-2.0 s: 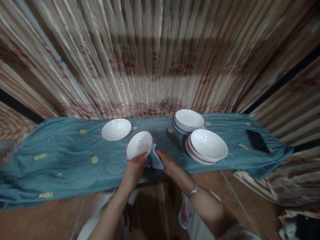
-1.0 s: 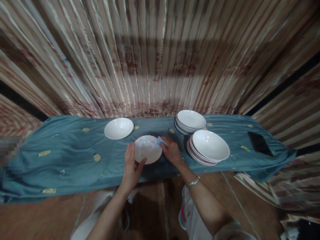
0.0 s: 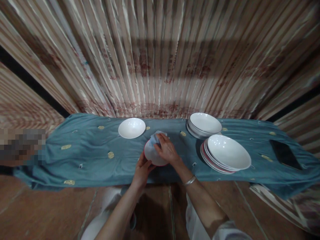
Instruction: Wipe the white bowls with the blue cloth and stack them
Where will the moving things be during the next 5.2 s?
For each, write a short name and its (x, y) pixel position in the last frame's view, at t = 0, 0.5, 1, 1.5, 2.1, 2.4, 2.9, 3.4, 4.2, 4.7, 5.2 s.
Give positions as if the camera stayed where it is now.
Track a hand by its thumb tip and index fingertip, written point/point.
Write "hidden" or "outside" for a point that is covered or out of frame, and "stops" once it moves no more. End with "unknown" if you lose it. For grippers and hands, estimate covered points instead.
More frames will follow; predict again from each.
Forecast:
white bowl with red rim: (158, 149) (159, 151) (159, 151) (160, 151) (159, 151) (160, 151) (175, 144) (234, 142) (236, 148) (233, 148) (232, 150)
light blue cloth: (155, 140) (155, 141) (157, 158) (161, 142) (156, 161) (172, 168) (219, 171) (259, 172) (255, 173) (256, 173) (250, 219)
left hand: (152, 160)/(149, 149) (153, 160)/(149, 149) (153, 161)/(149, 149) (154, 160)/(150, 148) (154, 162)/(150, 149) (154, 161)/(149, 149) (164, 158)/(158, 142) (220, 154)/(207, 132) (229, 162)/(219, 140) (228, 163)/(206, 137) (151, 146)/(145, 142)
right hand: (156, 144)/(155, 135) (155, 153)/(150, 143) (160, 161)/(156, 163) (162, 152)/(156, 146) (161, 162)/(154, 163) (173, 159)/(167, 161) (216, 152)/(209, 135) (263, 153)/(248, 139) (255, 154)/(243, 149) (257, 155)/(249, 149) (237, 189)/(207, 174)

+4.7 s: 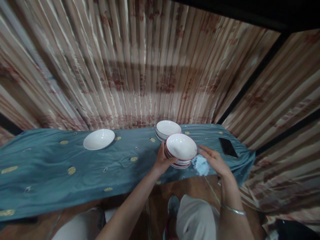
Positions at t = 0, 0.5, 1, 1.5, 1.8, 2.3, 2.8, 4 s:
small white bowl with red pattern outside: (99, 139) (99, 139) (98, 140) (102, 144) (121, 151) (127, 159) (129, 162) (132, 163)
light blue cloth: (201, 165) (172, 195) (136, 198) (135, 193) (137, 159) (130, 162) (121, 160) (132, 152)
left hand: (178, 159)/(166, 141) (118, 156)/(112, 153) (105, 148)/(97, 148) (107, 153)/(99, 146) (120, 164)/(117, 154) (124, 171)/(122, 162) (124, 173)/(124, 163) (129, 174)/(124, 162)
right hand: (198, 150)/(197, 147) (163, 173)/(152, 169) (127, 185)/(125, 186) (126, 179)/(125, 181) (142, 150)/(136, 151) (134, 169)/(128, 170) (123, 167)/(116, 160) (132, 159)/(127, 153)

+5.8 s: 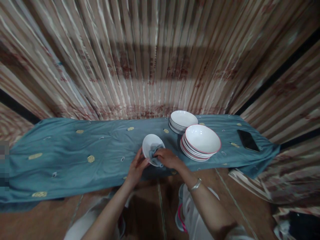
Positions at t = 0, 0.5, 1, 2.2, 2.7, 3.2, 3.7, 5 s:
light blue cloth: (155, 153) (151, 151) (153, 141) (148, 145) (158, 141) (151, 152) (155, 143) (157, 144)
right hand: (159, 156)/(152, 158) (152, 153)/(144, 149) (154, 148)/(149, 138) (149, 150)/(144, 142) (158, 152)/(154, 150) (151, 153)/(144, 150) (155, 152)/(150, 148) (159, 148)/(154, 143)

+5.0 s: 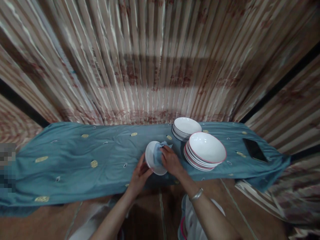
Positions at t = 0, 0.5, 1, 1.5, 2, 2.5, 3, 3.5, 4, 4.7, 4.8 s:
light blue cloth: (160, 151) (147, 150) (149, 154) (157, 145) (165, 150) (156, 165) (154, 151) (158, 158) (154, 158) (164, 153) (166, 158)
right hand: (162, 155)/(158, 149) (151, 157)/(144, 153) (153, 158)/(147, 154) (161, 154)/(156, 143) (167, 161)/(164, 159) (159, 167)/(152, 170) (154, 161)/(149, 154) (161, 163)/(156, 165) (155, 160)/(150, 155) (168, 150)/(167, 146) (169, 154)/(169, 153)

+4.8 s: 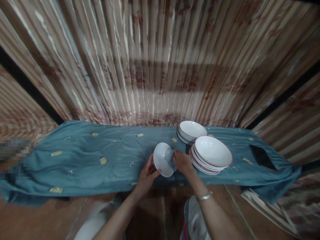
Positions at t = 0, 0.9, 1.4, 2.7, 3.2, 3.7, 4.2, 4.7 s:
small white bowl with red pattern outside: (165, 159) (161, 157) (163, 159) (162, 160) (161, 159) (159, 157) (157, 156) (153, 155)
light blue cloth: (171, 159) (152, 165) (165, 176) (163, 161) (156, 156) (158, 169) (159, 166) (172, 144)
left hand: (161, 169)/(154, 153) (160, 175)/(152, 156) (157, 167)/(152, 155) (158, 167)/(152, 155) (157, 167)/(150, 155) (154, 165)/(149, 155) (159, 175)/(157, 159) (154, 163)/(155, 158)
right hand: (174, 156)/(174, 154) (154, 168)/(151, 163) (168, 176)/(161, 174) (167, 166)/(161, 165) (155, 165)/(151, 156) (158, 177)/(154, 171) (161, 171)/(157, 169) (174, 147)/(171, 141)

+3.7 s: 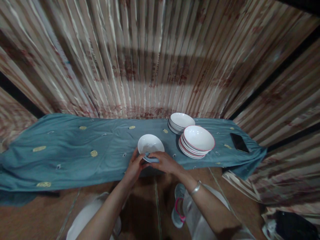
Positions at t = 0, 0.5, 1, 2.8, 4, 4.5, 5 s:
small white bowl with red pattern outside: (151, 147) (148, 146) (145, 145) (130, 144) (134, 142) stops
light blue cloth: (150, 157) (151, 155) (162, 134) hidden (131, 146) (140, 134) (145, 145)
left hand: (146, 154)/(141, 145) (150, 162)/(149, 149) (146, 153)/(147, 148) (120, 143)/(126, 138) (122, 143)/(131, 143) (130, 144)/(135, 144) (124, 143)/(130, 141)
right hand: (150, 165)/(146, 160) (153, 159)/(149, 158) (164, 136)/(162, 132) unknown

